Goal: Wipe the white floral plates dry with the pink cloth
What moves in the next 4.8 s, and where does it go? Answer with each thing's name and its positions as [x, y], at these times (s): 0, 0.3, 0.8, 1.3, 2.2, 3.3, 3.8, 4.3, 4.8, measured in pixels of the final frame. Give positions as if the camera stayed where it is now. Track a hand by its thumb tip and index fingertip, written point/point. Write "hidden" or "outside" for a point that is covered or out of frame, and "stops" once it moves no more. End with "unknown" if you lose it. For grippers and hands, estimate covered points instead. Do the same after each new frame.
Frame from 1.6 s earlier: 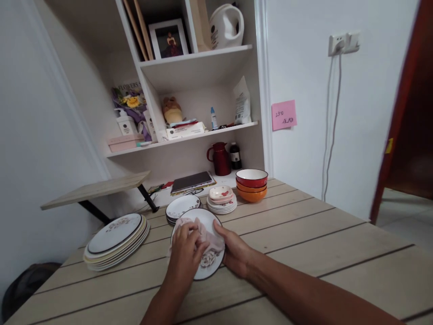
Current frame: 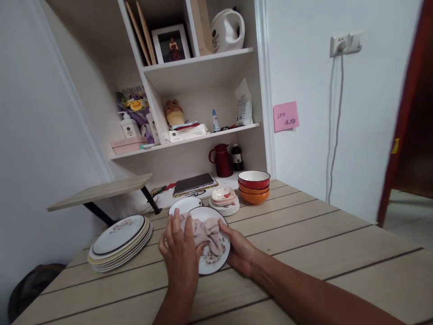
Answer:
white floral plate: [205, 240] [203, 240] [202, 242] [207, 231] [211, 224] [216, 219] [204, 241] [213, 232] [225, 214]
pink cloth: [204, 234] [207, 232] [197, 229] [214, 240] [218, 240] [209, 244] [216, 260] [204, 256] [235, 255]
left hand: [199, 238]/[192, 217] [200, 246]/[206, 221] [193, 237]/[194, 213] [220, 252]/[226, 230] [221, 252]/[225, 229] [205, 242]/[208, 218] [223, 250]/[219, 223] [204, 239]/[200, 220] [242, 277]/[242, 246]
right hand: [217, 221]/[203, 227] [216, 222]/[204, 226] [215, 223]/[204, 227] [224, 212]/[207, 221] [228, 209]/[212, 216] [232, 203]/[218, 207] [219, 218]/[206, 227] [227, 213]/[213, 220] [240, 202]/[224, 209]

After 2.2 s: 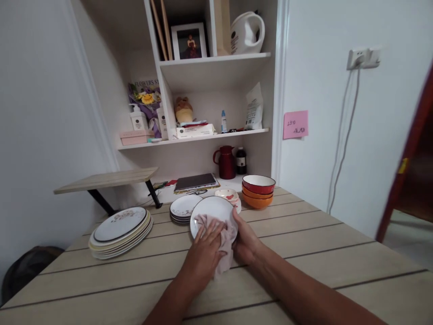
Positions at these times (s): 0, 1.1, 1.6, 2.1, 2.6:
white floral plate: [213, 223] [219, 218] [205, 239] [215, 231] [227, 214]
pink cloth: [219, 239] [210, 243] [216, 259] [204, 254] [236, 256]
left hand: [221, 252]/[227, 230] [206, 240]/[211, 217] [223, 249]/[222, 223] [205, 237]/[203, 218] [242, 278]/[244, 248]
right hand: [231, 210]/[214, 215] [237, 205]/[221, 207] [222, 218]/[207, 226] [231, 214]/[215, 219] [244, 204]/[226, 209]

